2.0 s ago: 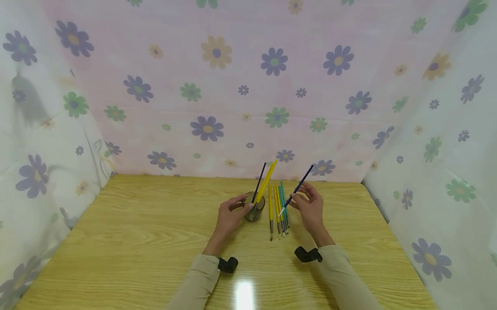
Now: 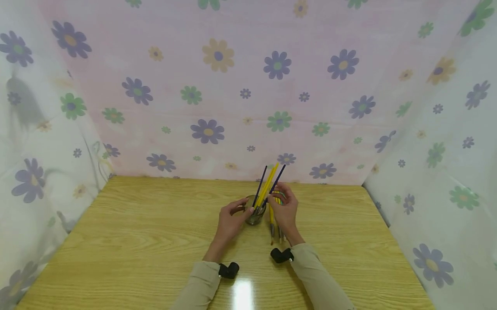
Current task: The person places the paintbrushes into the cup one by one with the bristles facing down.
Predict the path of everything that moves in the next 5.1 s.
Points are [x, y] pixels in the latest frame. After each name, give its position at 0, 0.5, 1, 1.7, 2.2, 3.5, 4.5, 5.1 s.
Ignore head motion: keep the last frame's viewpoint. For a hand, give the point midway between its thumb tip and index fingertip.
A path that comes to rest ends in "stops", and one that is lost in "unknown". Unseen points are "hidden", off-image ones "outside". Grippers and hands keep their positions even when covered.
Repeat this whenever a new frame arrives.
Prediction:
teal paintbrush: [286, 209] [286, 209] [286, 209] [286, 209] [286, 209] [290, 207] [293, 202] [293, 198]
right hand: [267, 190] [264, 190] [262, 191] [280, 194] [288, 198] [283, 206] [288, 199] [287, 198]

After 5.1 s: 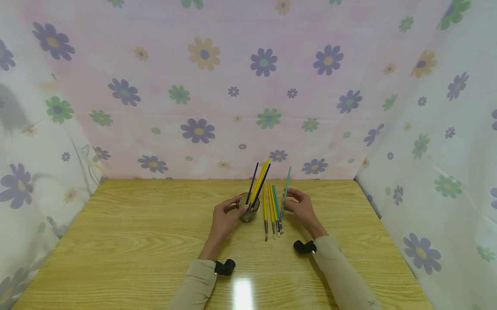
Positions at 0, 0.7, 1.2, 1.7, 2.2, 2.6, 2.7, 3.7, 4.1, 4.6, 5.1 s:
teal paintbrush: [285, 195] [282, 184] [275, 187] [268, 186] [266, 184] [260, 187] stops
right hand: [280, 195] [272, 185] [264, 188] [259, 189] [256, 188] [253, 190] [253, 191] [275, 192] [276, 198] [276, 202] [277, 205]

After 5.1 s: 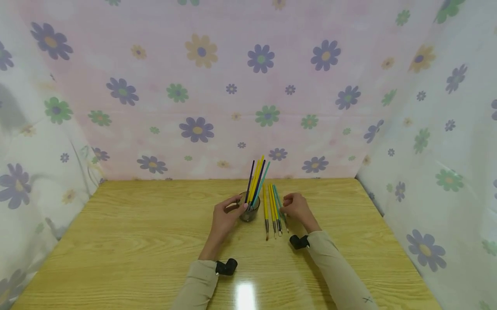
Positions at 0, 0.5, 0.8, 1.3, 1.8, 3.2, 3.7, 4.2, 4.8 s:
teal paintbrush: [281, 208] [282, 208] [282, 207] [284, 207] [286, 205] [283, 174] [274, 181] [269, 181] [264, 185]
right hand: [277, 204] [275, 206] [276, 205] [279, 203] [280, 201] [273, 177] [263, 183] [260, 186] [257, 187]

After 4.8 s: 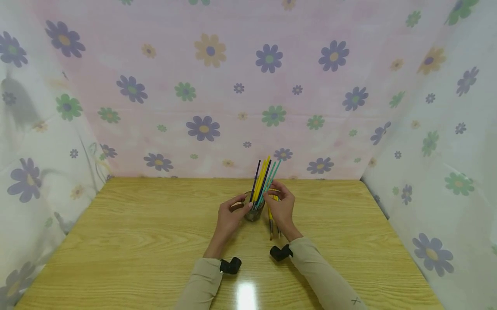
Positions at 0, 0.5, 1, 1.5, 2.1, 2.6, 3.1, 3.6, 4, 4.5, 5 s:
right hand: [262, 187] [260, 189] [270, 192] [279, 197] [276, 201] stops

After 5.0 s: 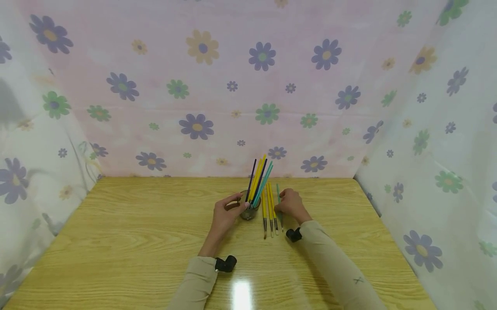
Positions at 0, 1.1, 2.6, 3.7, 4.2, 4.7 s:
teal paintbrush: [280, 207] [282, 205] [282, 178] [264, 186] stops
right hand: [273, 202] [276, 198] [274, 176] [258, 184] [255, 186] [263, 188]

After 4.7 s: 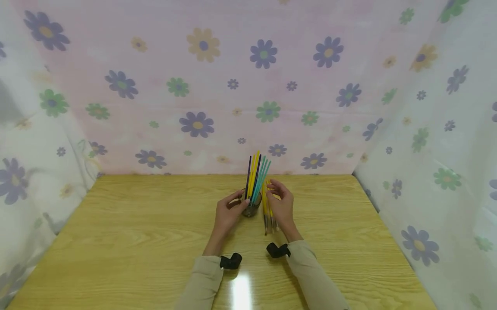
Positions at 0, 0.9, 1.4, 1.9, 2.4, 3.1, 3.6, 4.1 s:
yellow paintbrush: [274, 204] [274, 204] [274, 204] [274, 204] [274, 205] [277, 200] [277, 192] [282, 182]
right hand: [264, 186] [271, 201] [269, 203] [268, 205] [268, 206] [271, 200] [271, 193] [274, 187]

